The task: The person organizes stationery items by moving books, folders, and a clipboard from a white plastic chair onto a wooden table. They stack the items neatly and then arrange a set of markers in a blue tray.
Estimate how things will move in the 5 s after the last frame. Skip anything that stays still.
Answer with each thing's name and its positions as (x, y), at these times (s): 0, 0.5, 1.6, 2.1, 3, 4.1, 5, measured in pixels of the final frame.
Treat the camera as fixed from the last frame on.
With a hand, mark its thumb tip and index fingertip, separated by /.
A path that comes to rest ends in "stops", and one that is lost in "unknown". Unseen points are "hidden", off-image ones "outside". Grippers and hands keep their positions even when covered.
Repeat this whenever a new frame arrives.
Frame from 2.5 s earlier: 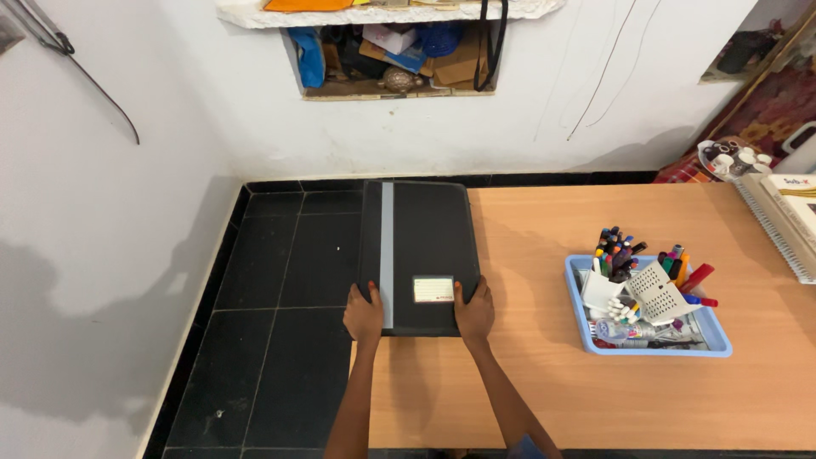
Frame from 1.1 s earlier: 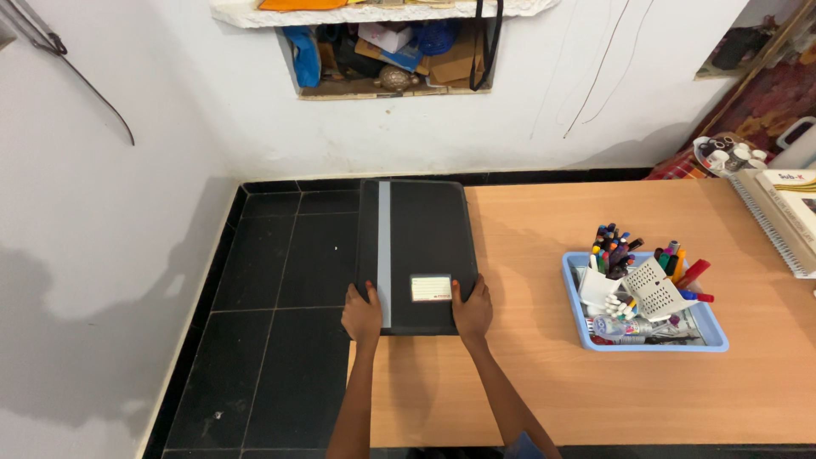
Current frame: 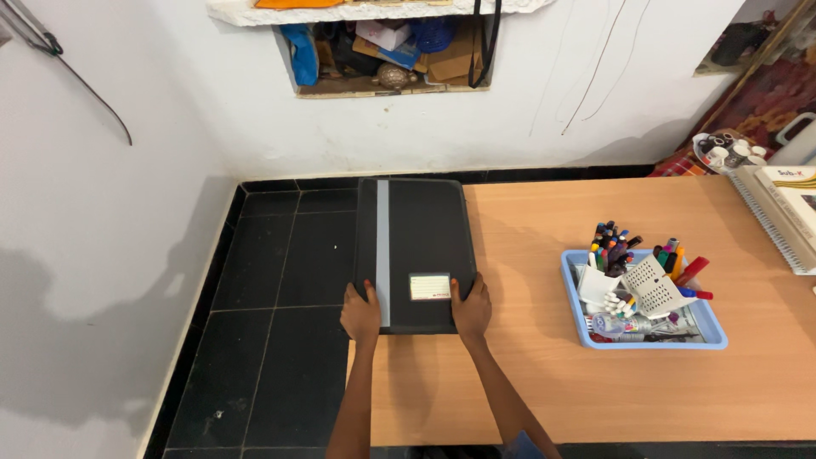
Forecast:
left hand: (367, 282)/(349, 286) (367, 282)/(348, 285) (428, 368)/(422, 336) (429, 371)/(424, 343) (428, 374)/(424, 345) (429, 373)/(425, 346) (473, 392)/(441, 372)
right hand: (453, 280)/(479, 273) (452, 282)/(474, 272) (476, 334)/(482, 319) (465, 361)/(473, 335) (462, 363)/(472, 336) (466, 374)/(476, 349) (490, 424)/(490, 394)

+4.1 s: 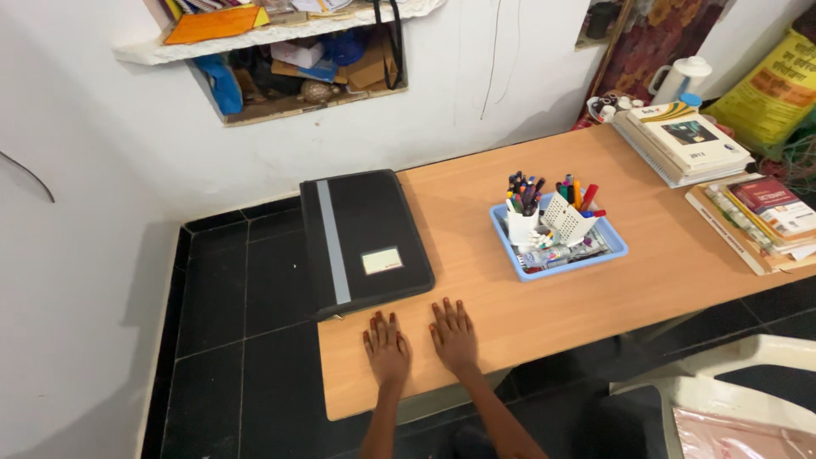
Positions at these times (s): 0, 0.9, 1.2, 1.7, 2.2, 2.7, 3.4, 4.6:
brown Satyam clipboard: (739, 442) (739, 442) (739, 442) (739, 442) (739, 442) (739, 442) (739, 442) outside
left hand: (399, 334)/(390, 311) (440, 339)/(410, 329) (468, 340)/(439, 326) (532, 351)/(504, 336) (552, 367)/(530, 340) (595, 361)/(588, 330) (668, 348)/(663, 318) (720, 448)/(712, 423)
right hand: (431, 325)/(435, 301) (460, 361)/(454, 335) (483, 364)/(478, 339) (549, 378)/(549, 347) (564, 379)/(564, 347) (598, 371)/(607, 336) (664, 355)/(684, 326) outside

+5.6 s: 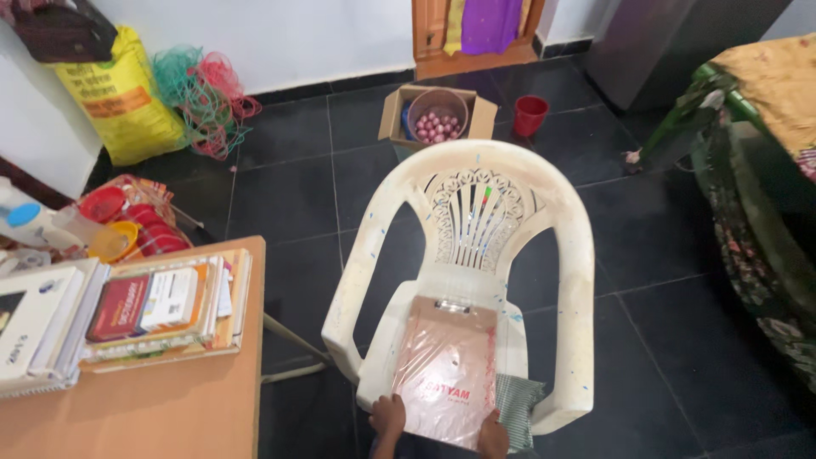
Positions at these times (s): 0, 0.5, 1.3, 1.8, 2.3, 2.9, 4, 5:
brown Satyam clipboard: (446, 370) (435, 391) (407, 339) (307, 367) outside outside outside outside
left hand: (396, 388)/(387, 398) (367, 394)/(373, 413) (332, 404)/(345, 412) outside outside outside outside outside
right hand: (482, 404)/(497, 417) (496, 386)/(494, 408) (489, 375)/(474, 392) (411, 372)/(402, 391) (332, 432)/(333, 455) outside outside outside

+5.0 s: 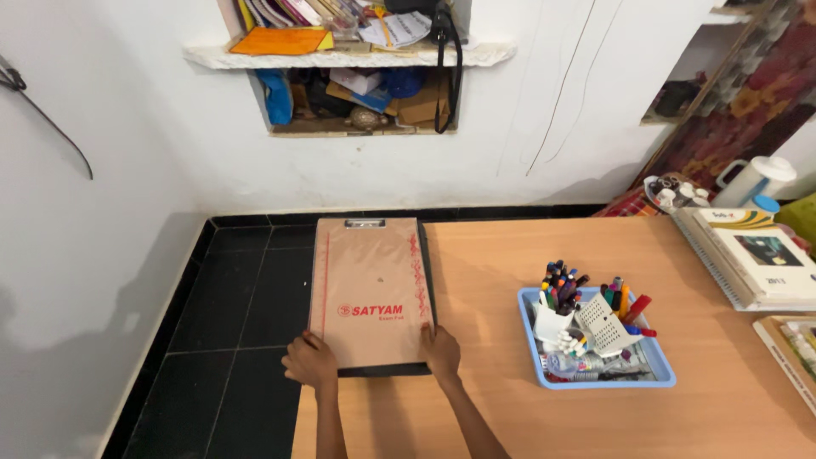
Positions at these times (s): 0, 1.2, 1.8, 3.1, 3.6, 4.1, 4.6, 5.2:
white perforated pen holder: (551, 321) (551, 321) (551, 321) (551, 321) (551, 321) (565, 306) (567, 302) (580, 303)
left hand: (308, 333)/(307, 342) (307, 326)/(303, 331) (311, 333)/(294, 335) (552, 369)/(543, 349) (555, 356)/(545, 337) (547, 316)/(519, 302) (556, 308)/(527, 295) (548, 321)/(518, 300)
right hand: (423, 323)/(429, 336) (414, 337)/(432, 319) (421, 339)/(436, 321) (563, 359)/(559, 351) (589, 353)/(586, 344) (604, 342)/(602, 336) (577, 337)/(576, 326) (561, 350)/(563, 319)

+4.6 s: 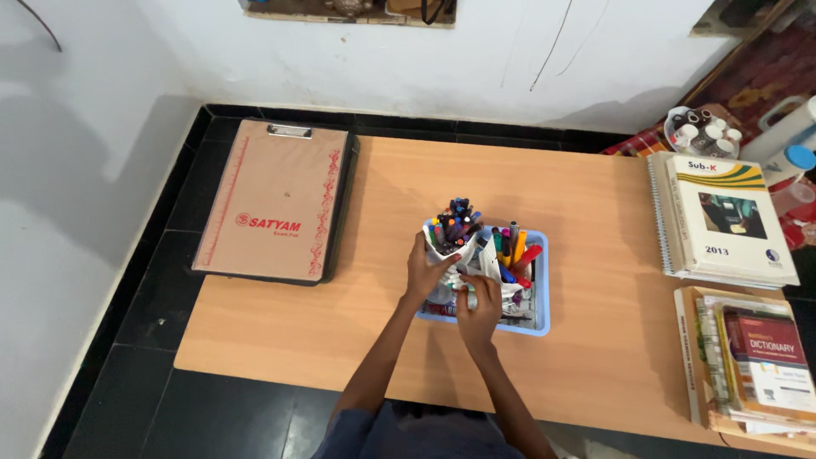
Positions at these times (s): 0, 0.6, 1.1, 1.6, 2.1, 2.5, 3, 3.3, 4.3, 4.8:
pack of white-capped markers: (462, 280) (456, 283) (475, 280) (473, 283) (473, 286) (475, 287) (478, 289) (477, 292) (478, 298) (469, 298)
left hand: (459, 255)/(436, 237) (449, 267)/(428, 240) (449, 290)/(448, 288) (457, 315)/(448, 286) (459, 316)/(451, 290) (443, 324)/(448, 299) (446, 308)/(451, 271) (444, 309)/(445, 268) (431, 286)/(430, 276) (455, 264)/(432, 227)
right hand: (465, 289)/(465, 278) (454, 298)/(461, 267) (460, 285)/(485, 267) (461, 285)/(481, 267) (461, 287)/(485, 269) (462, 287)/(487, 269) (466, 290)/(491, 272) (467, 292)/(490, 273) (468, 301)/(484, 285) (467, 307)/(475, 282)

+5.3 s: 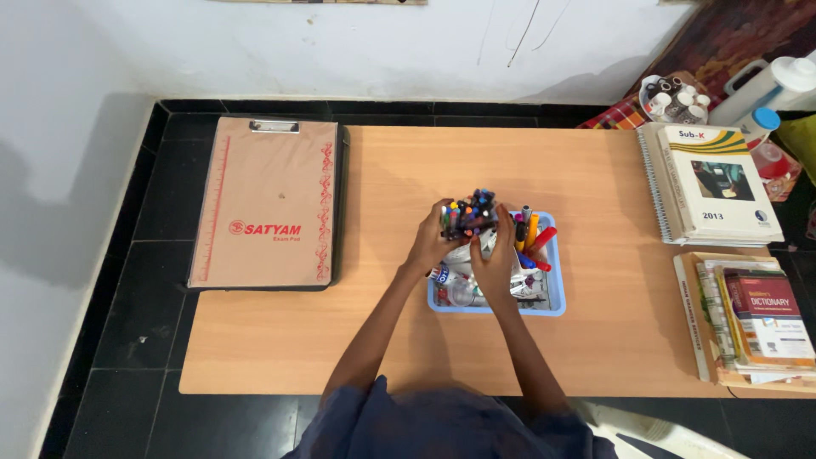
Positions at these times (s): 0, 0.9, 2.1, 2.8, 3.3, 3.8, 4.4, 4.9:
left hand: (471, 240)/(452, 201) (473, 221)/(452, 211) (457, 211)/(458, 207) (446, 204)/(452, 214) (452, 207)/(445, 201) (459, 216)/(443, 205) stops
right hand: (475, 236)/(499, 208) (489, 231)/(490, 219) (465, 209)/(476, 192) (464, 197)/(470, 206) (468, 200)/(466, 199) (469, 225)/(481, 201) (469, 228)/(476, 209) (475, 227)/(479, 207)

